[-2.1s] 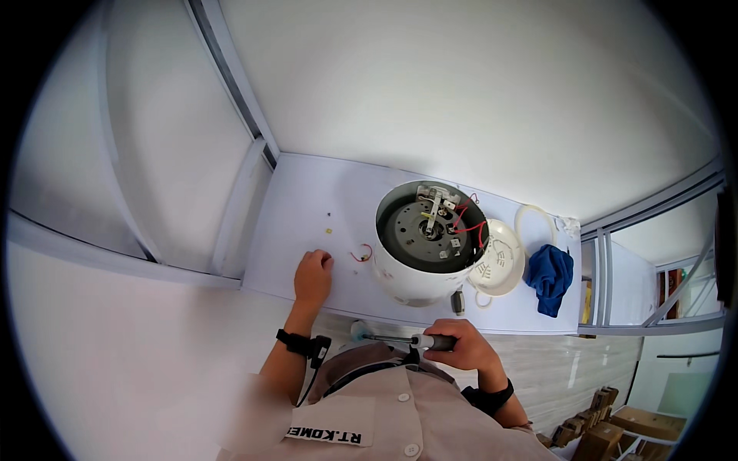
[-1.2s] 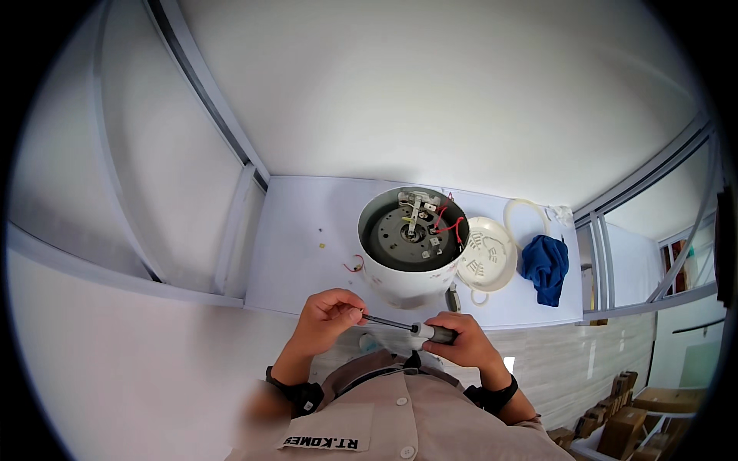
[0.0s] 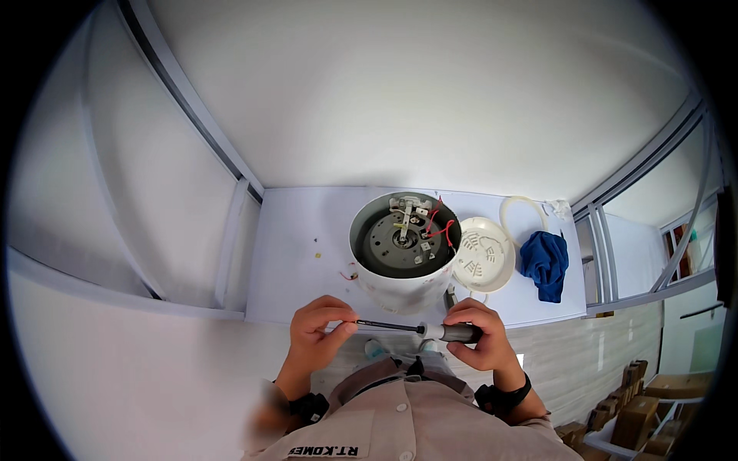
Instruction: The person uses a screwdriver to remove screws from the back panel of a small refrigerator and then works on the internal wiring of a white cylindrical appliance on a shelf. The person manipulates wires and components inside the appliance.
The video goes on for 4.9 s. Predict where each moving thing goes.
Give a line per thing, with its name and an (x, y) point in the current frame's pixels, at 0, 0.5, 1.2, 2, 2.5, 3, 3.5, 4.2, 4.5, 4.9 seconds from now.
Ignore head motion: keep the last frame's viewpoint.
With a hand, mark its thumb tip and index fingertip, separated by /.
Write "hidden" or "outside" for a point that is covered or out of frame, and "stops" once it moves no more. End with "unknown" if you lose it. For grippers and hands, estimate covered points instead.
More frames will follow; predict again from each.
screwdriver with grey and white handle: (424, 331) (464, 303) (503, 267) (504, 251) (496, 250) (491, 229) (488, 207) (477, 193) (464, 189) (474, 197)
small metal screw: (356, 322) (401, 296) (450, 263) (449, 255) (442, 257) (427, 246) (428, 243) hidden hidden hidden
left hand: (352, 323)/(353, 315) (397, 299)/(398, 291) (441, 270)/(445, 262) (444, 263)/(438, 250) (437, 263)/(436, 257) (419, 253)/(423, 244) (421, 251)/(426, 240) (412, 256)/(421, 230) (412, 258)/(420, 234) (418, 254)/(421, 242)
right hand: (451, 345)/(448, 323) (490, 318)/(488, 296) (528, 277)/(526, 258) (528, 257)/(526, 241) (520, 255)/(517, 238) (517, 234)/(520, 212) (508, 203)/(518, 173) (486, 184)/(493, 152) (468, 178)/(471, 140) (486, 183)/(495, 144)

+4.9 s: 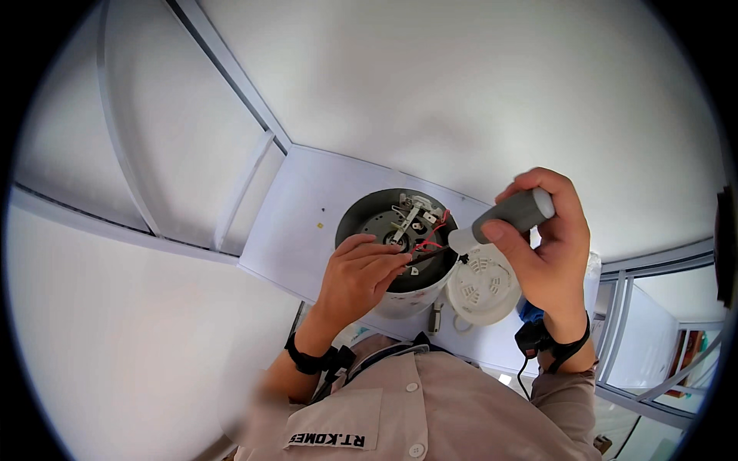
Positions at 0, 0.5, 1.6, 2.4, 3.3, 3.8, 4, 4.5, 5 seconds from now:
screwdriver with grey and white handle: (465, 239) (498, 254) (499, 272) (495, 273) (493, 276) (524, 297) (461, 285) (444, 280) (443, 280)
small metal screw: hidden (414, 248) (427, 260) (432, 269) (424, 276) (421, 274) (427, 286) (418, 283) (408, 279)
left hand: (401, 266)/(407, 256) (407, 253)/(408, 246) (418, 269)/(421, 259) (421, 274)/(427, 267) (409, 279)/(416, 272) (411, 277)/(418, 270) (415, 287)/(423, 279) (405, 286)/(414, 276) (396, 284)/(400, 278)
right hand: (488, 225)/(516, 181) (545, 256)/(573, 236) (542, 267)/(544, 262) (537, 264)/(535, 262) (541, 272)/(542, 259) (510, 291)/(522, 278) (437, 285)/(442, 266) (417, 283)/(415, 266) (417, 281)/(420, 272)

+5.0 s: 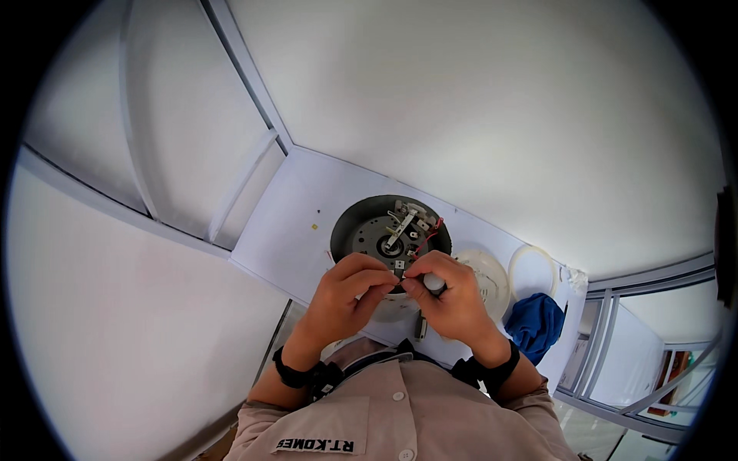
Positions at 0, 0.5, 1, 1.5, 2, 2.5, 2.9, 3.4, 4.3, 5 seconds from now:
screwdriver with grey and white handle: (434, 282) (438, 282) (443, 291) (445, 296) (445, 294) stops
small metal screw: (400, 280) (404, 274) (410, 282) (413, 286) (416, 283) (415, 284) (417, 285) (418, 282) stops
left hand: (388, 284)/(393, 278) (393, 283)/(396, 272) (404, 292)/(404, 281) (408, 295)/(408, 287) (406, 290)/(409, 282) (403, 286)/(410, 280) (407, 287)/(412, 278) (408, 283)/(413, 275) (404, 276)/(411, 268) (408, 281)/(413, 272)
right hand: (408, 282)/(412, 274) (409, 275)/(416, 271) (413, 282)/(422, 277) (417, 288)/(424, 283) (419, 286)/(426, 283) (421, 284)/(427, 280) stops

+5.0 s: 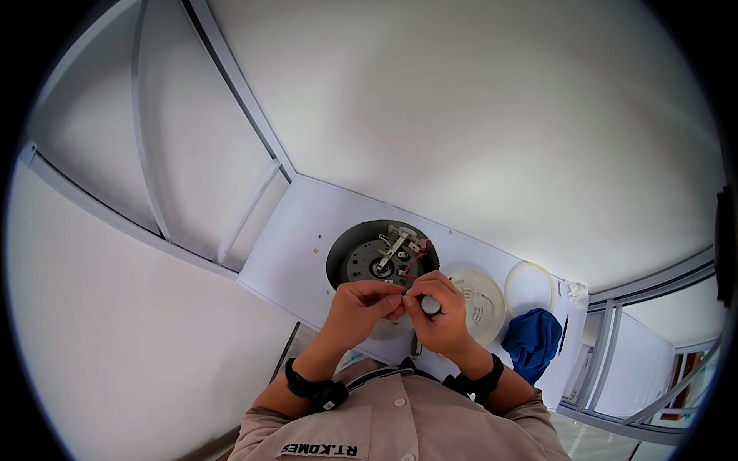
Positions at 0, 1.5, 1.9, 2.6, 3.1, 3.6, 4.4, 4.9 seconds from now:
right hand: (407, 298)/(413, 294) (410, 302)/(414, 299) (410, 302)/(413, 300) (408, 305)/(411, 303) (408, 308)/(410, 304) (404, 308)/(407, 305) stops

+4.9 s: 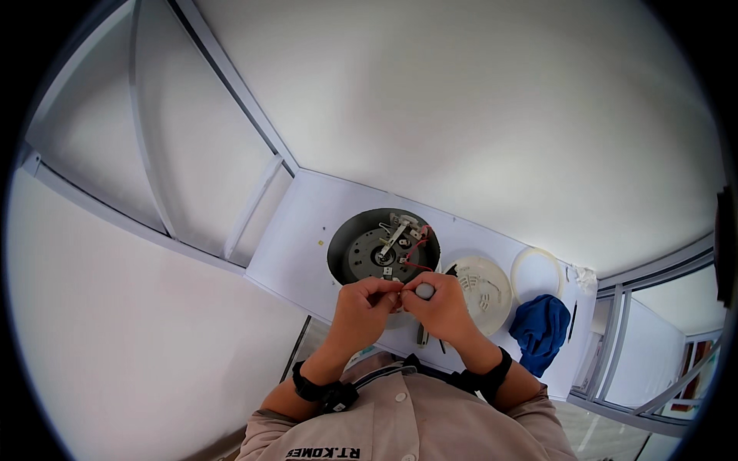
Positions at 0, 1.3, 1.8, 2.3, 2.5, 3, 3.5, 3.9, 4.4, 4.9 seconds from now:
screwdriver with grey and white handle: (426, 293) (426, 290) (427, 285) (425, 282) (417, 281) (419, 278) (475, 294) (480, 282) (489, 287) (484, 284)
small metal screw: (400, 292) (397, 286) (395, 279) (395, 280) (388, 269) (390, 265) (394, 267) (395, 267) (396, 267) (387, 264)
left hand: (393, 293)/(401, 286) (389, 286)/(397, 278) (390, 282)/(394, 273) (387, 279)/(390, 270) (382, 276)/(384, 267) (382, 273)/(381, 265) (388, 273)/(385, 267) (390, 272)/(388, 268) (389, 272)/(390, 265) (382, 267)/(383, 262)
right hand: (405, 294)/(407, 294) (403, 291)/(403, 287) (404, 278)/(405, 270) (401, 279)/(401, 273) (398, 277)/(396, 266) (405, 268)/(400, 257) (410, 266)/(407, 262) (412, 268)/(410, 267) (410, 266)/(409, 266) (406, 265)/(406, 265)

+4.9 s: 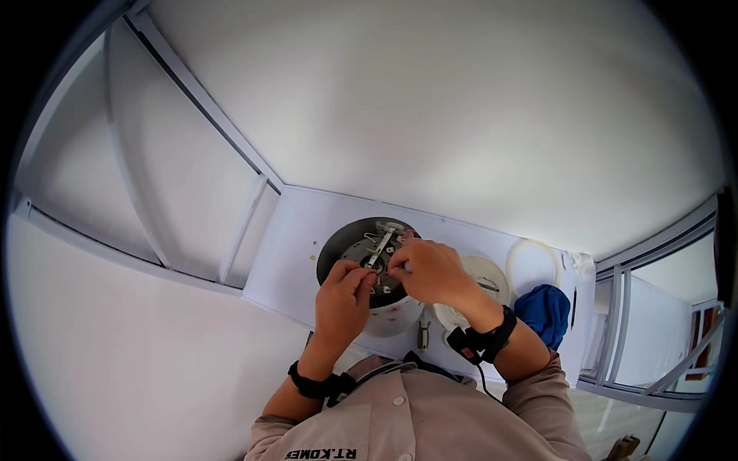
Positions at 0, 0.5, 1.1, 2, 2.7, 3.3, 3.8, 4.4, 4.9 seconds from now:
screwdriver with grey and white handle: (476, 284) (467, 281) (462, 282) stops

